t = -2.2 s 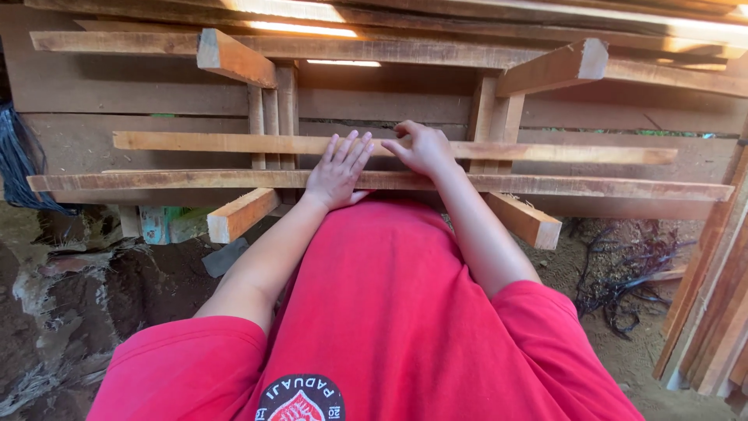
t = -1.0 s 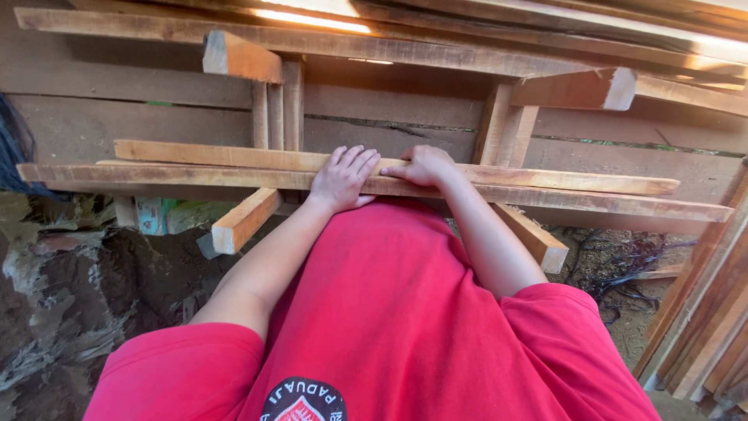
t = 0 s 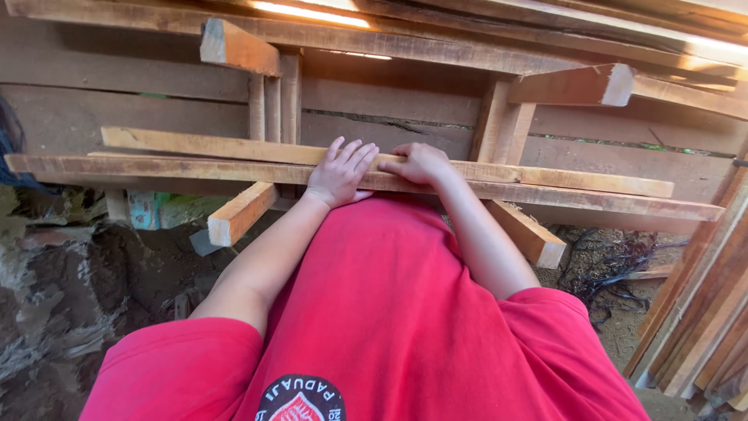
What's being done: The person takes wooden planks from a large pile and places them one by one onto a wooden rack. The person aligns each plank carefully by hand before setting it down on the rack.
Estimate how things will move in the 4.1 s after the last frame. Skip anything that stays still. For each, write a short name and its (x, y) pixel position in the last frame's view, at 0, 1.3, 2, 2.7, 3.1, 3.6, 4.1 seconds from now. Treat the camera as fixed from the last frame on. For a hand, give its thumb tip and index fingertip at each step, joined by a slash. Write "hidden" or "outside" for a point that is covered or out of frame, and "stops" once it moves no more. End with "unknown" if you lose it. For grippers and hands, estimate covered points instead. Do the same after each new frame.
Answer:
long bowed wooden plank: (392, 46) (392, 46) (392, 46) (420, 55) (406, 59) (401, 55) (401, 55)
left hand: (367, 192)/(376, 148) (368, 196)/(375, 150) (372, 128)/(370, 109) (347, 66)/(350, 39) (324, 46)/(323, 35) (353, 5)/outside outside
right hand: (382, 166)/(392, 161) (384, 173)/(399, 175) (421, 101)/(436, 81) (464, 77)/(466, 46) (460, 71)/(464, 63) (463, 14)/outside outside

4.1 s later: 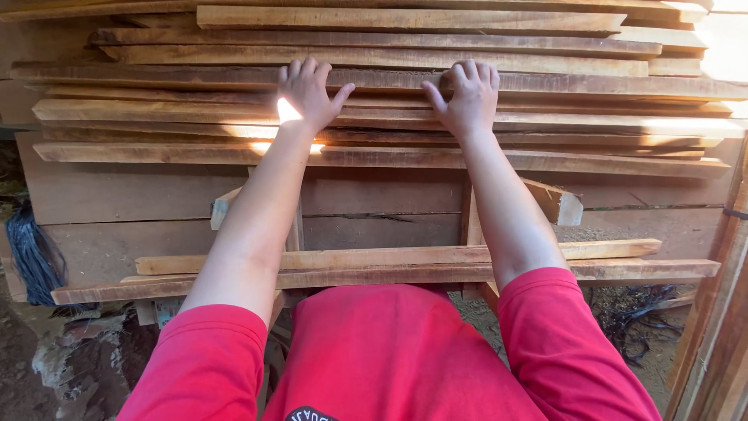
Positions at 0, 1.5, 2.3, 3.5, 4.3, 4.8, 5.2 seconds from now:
brown plank with a notched end: (376, 40) (396, 47) (376, 119) (363, 237) (379, 203) (375, 240) (374, 243)
tan plank with a jagged end: (374, 57) (384, 67) (344, 135) (342, 117) stops
left hand: (351, 84)/(323, 70) (336, 82)/(331, 34) (342, 132)/(321, 105) (334, 252)/(333, 219) (351, 212)/(352, 187) (348, 236)/(351, 223) (357, 271)/(350, 247)
right hand: (422, 81)/(448, 83) (433, 83)/(444, 35) (421, 133)/(444, 117) (406, 258)/(416, 223) (390, 217)/(399, 189) (386, 240)/(389, 228) (385, 240)/(388, 229)

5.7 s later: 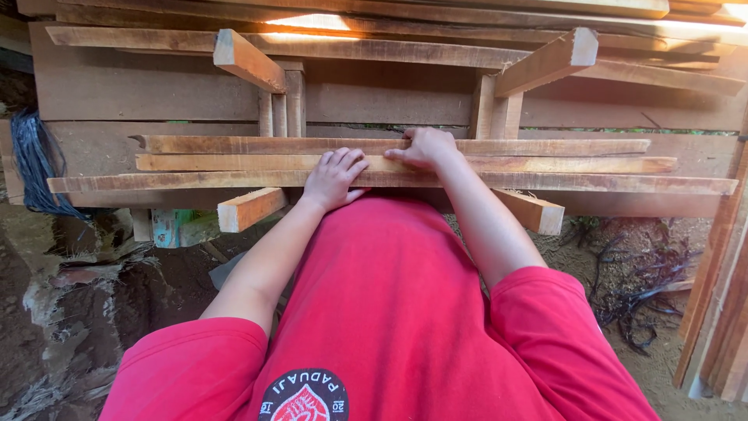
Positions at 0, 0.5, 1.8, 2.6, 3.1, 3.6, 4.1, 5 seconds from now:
dark plank with a yellow end: outside outside outside outside outside outside outside (400, 51)
left hand: (362, 191)/(365, 163) (363, 192)/(368, 163) (362, 184)/(362, 147) (386, 151)/(359, 147) outside/(385, 0) outside outside (366, 57)/(354, 60)
right hand: (388, 154)/(404, 145) (383, 152)/(400, 146) (388, 180)/(397, 152) (391, 152)/(395, 141) outside outside outside (474, 60)/(487, 54)

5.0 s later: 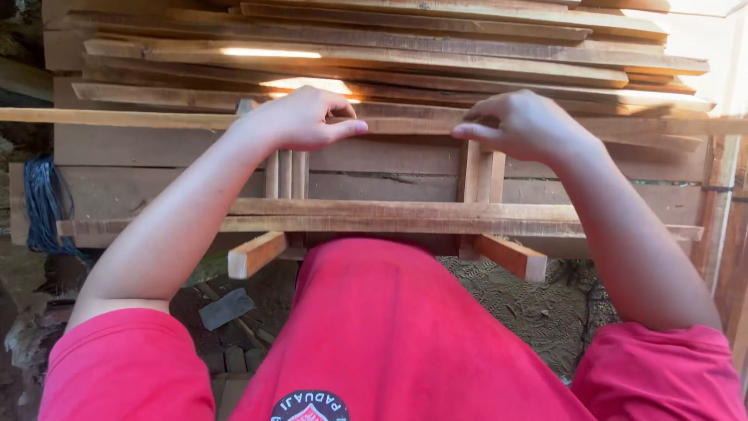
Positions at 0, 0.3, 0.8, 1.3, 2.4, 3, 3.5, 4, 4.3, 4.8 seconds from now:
dark plank with a yellow end: (392, 124) (376, 142) (359, 145) (371, 151) (369, 184) (363, 164) (372, 174) (371, 185) stops
left hand: (361, 130)/(351, 128) (356, 157)/(351, 132) (358, 157)/(354, 142) (358, 162)/(357, 143) (386, 209)/(377, 177) (387, 213)/(379, 187) (387, 217)/(382, 188) (389, 218)/(382, 180) (385, 232)/(382, 191) (382, 228)/(380, 191)
right hand: (457, 134)/(469, 125) (437, 160)/(443, 132) (423, 161)/(422, 141) (387, 150)/(393, 138) (379, 188)/(398, 192) (384, 171)/(394, 163) (388, 177)/(397, 173) (385, 191)/(402, 194) stops

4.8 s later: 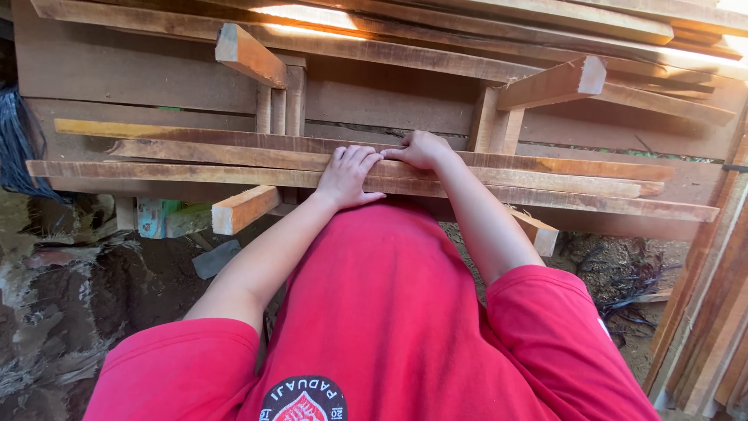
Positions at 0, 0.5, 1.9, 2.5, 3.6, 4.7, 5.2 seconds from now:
tan plank with a jagged end: hidden hidden (402, 0) (413, 97) (387, 101) (383, 136) (380, 135)
left hand: (380, 196)/(380, 156) (384, 157)/(371, 148) (355, 17)/outside (369, 105)/(363, 83) (375, 118)/(370, 87) (377, 195)/(378, 154) (377, 195)/(377, 153)
right hand: (383, 156)/(401, 160) (391, 146)/(400, 151) (448, 37)/outside (418, 106)/(441, 83) (401, 119)/(406, 95) (388, 137)/(397, 130) (389, 137)/(399, 130)

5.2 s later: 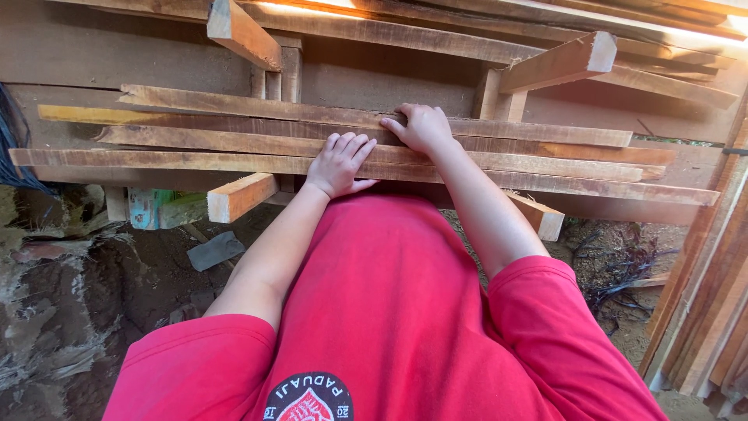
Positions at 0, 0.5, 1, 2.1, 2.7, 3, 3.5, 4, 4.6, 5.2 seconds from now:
tan plank with a jagged end: (378, 119) (371, 126) (372, 121) (378, 134) (381, 132) (383, 130) (381, 127) (388, 123) stops
left hand: (374, 181)/(375, 139) (373, 180)/(372, 138) (374, 178)/(375, 139) (369, 183)/(370, 120) (368, 179)/(371, 117) (369, 176)/(370, 115) (375, 181)/(371, 115) (397, 64)/(389, 58) outside outside
right hand: (387, 121)/(397, 115) (383, 138)/(392, 115) (389, 135)/(396, 118) (378, 140)/(390, 132) (369, 145)/(392, 131) (368, 148)/(397, 136) (366, 148)/(395, 137) outside outside outside

